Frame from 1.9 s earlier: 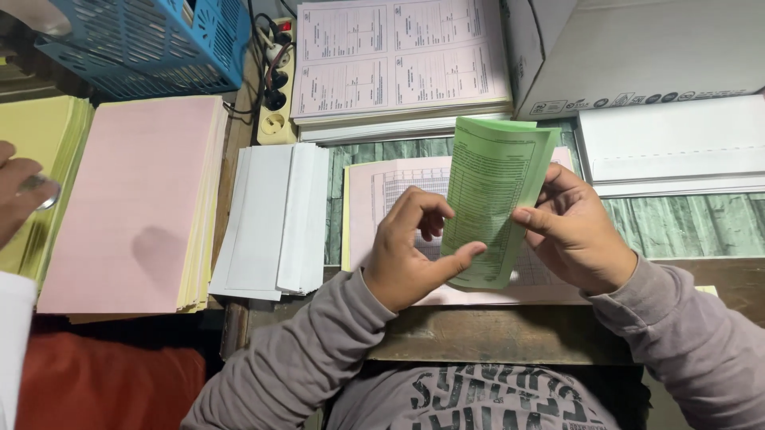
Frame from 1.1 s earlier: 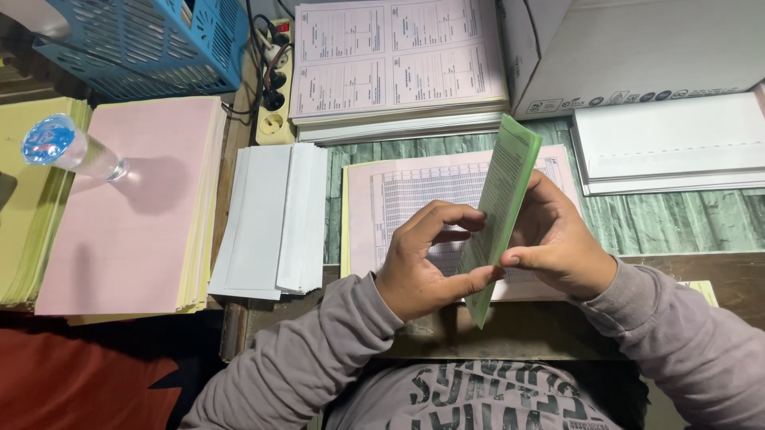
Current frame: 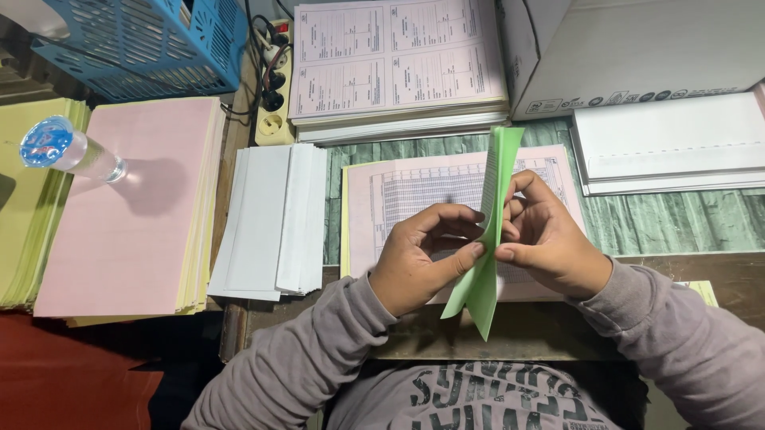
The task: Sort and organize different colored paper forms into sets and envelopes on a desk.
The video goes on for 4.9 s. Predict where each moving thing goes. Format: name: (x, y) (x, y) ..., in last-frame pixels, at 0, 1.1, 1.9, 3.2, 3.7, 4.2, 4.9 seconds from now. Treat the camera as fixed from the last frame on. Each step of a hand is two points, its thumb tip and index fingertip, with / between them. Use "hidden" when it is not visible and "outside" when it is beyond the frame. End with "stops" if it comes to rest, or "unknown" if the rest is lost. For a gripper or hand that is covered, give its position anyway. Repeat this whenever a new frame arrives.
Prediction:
green printed form: (490, 233) (468, 223) (466, 227) (459, 227) stops
left hand: (484, 249)/(480, 218) (340, 228)/(354, 230) (347, 234)/(357, 236) (466, 264)/(456, 194) (452, 242)/(399, 179) (469, 267)/(436, 187) (468, 281)/(430, 192)
right hand: (486, 251)/(498, 198) (593, 234)/(578, 227) (580, 231)/(567, 230) (479, 234)/(472, 186) (473, 244)/(497, 177) (462, 259)/(465, 189) (463, 273)/(467, 197)

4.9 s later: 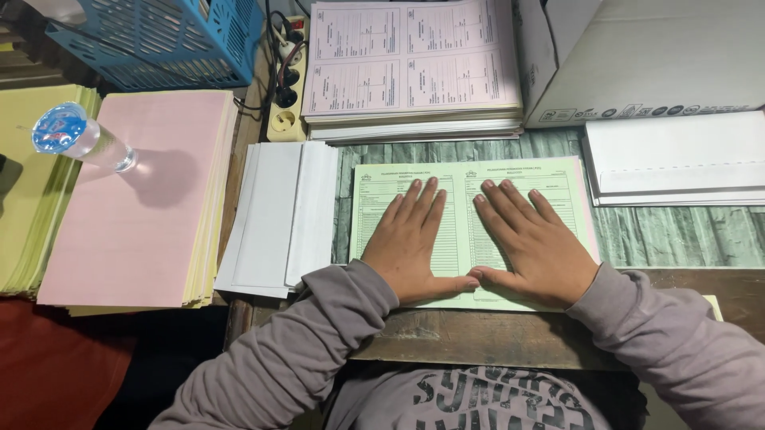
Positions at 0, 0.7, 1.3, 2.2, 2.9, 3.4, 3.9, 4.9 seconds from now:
white envelope: (680, 152) (680, 152) (680, 152) (680, 152) (680, 152) (680, 152) (679, 155) (485, 250)
left hand: (476, 282)/(440, 192) (477, 275)/(439, 189) (478, 279)/(451, 197) (459, 237)/(405, 173) (398, 207)/(403, 174) (423, 235)/(438, 217) (436, 225)/(439, 206) (468, 260)/(419, 165)
right hand: (470, 274)/(477, 198) (470, 264)/(483, 191) (480, 250)/(489, 185) (540, 216)/(525, 210) (508, 241)/(485, 228) (578, 207)/(564, 177) (656, 211)/(645, 173) (477, 284)/(477, 292)

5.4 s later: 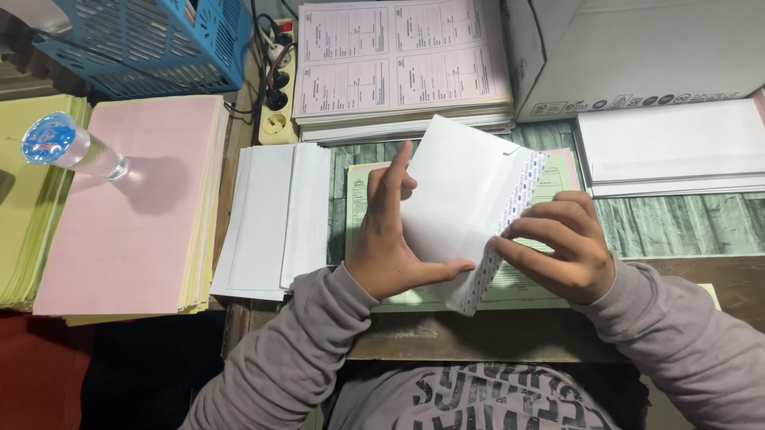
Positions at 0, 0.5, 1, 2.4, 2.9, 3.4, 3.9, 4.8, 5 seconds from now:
white envelope: (466, 205) (474, 232) (461, 231) (449, 216) (435, 214) (404, 205) (406, 224) (258, 198) (279, 220)
yellow printed form: hidden hidden (458, 220) (475, 221) (576, 198) (578, 211) (569, 212) (573, 208) (573, 206)
left hand: (469, 266)/(403, 146) (467, 262)/(406, 148) (438, 232)/(397, 147) (452, 233)/(399, 152) (439, 219)/(365, 141) (346, 185)/(387, 182) (410, 221)/(413, 176) (308, 211)/(242, 163) (308, 221)/(235, 170)
right hand: (499, 242)/(499, 244) (491, 257)/(494, 263) (505, 281)/(487, 254) (489, 262)/(476, 237) (576, 193)/(620, 172) (565, 194)/(598, 174) (555, 192)/(585, 176) (558, 192)/(587, 169) (559, 195)/(589, 167)

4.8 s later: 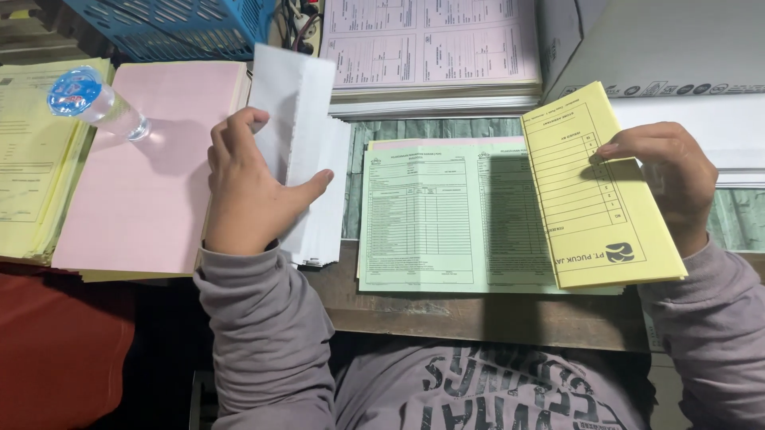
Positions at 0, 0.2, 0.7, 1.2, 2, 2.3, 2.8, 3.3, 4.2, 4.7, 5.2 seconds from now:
white envelope: (292, 143) (304, 181) (301, 191) stops
yellow printed form: (599, 190) (598, 189) (548, 191) (506, 214) (486, 214) (440, 206) (421, 198) (471, 242) (563, 149) (593, 154) (594, 156)
left hand: (328, 178)/(266, 125) (325, 193)/(256, 136) (336, 159)/(290, 109) (482, 269)/(480, 188) (412, 176)/(415, 162) (418, 186)/(411, 170) (351, 165)/(352, 153) (415, 179)/(432, 176) (456, 290)/(491, 216) (473, 235)/(476, 204) (478, 242)/(478, 189)
right hand: (585, 173)/(617, 150) (585, 177)/(619, 148) (590, 165)/(601, 171) (546, 211)/(556, 213) (559, 226)/(573, 209) (532, 247)/(532, 199) (506, 223)/(540, 132) (581, 195)/(549, 122) (700, 113)/(743, 85) (657, 168)/(673, 61) (686, 230)/(690, 174)

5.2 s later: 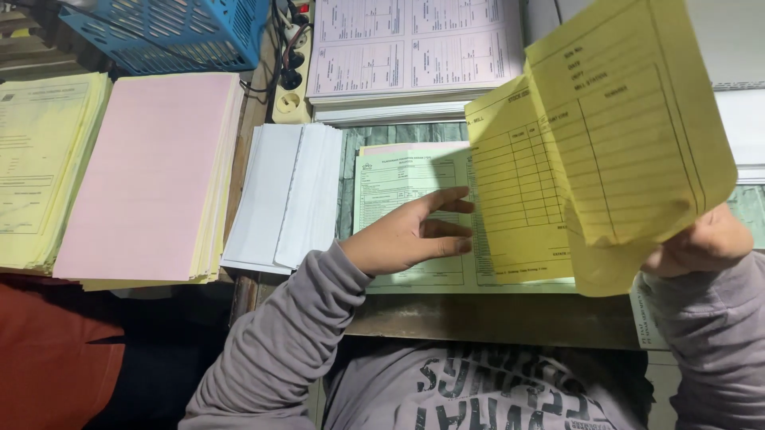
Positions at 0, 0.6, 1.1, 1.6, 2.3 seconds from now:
yellow printed form: (586, 155) (535, 149) (492, 182) (526, 200) (506, 168)
left hand: (466, 244)/(468, 192) (434, 200)/(457, 156) (446, 240)/(440, 183) (446, 198)/(460, 158) (420, 200)/(436, 163)
right hand: (679, 227)/(680, 171) (580, 214)/(552, 165) (520, 244)/(495, 225) (530, 276)/(494, 251) (555, 268)/(513, 230)

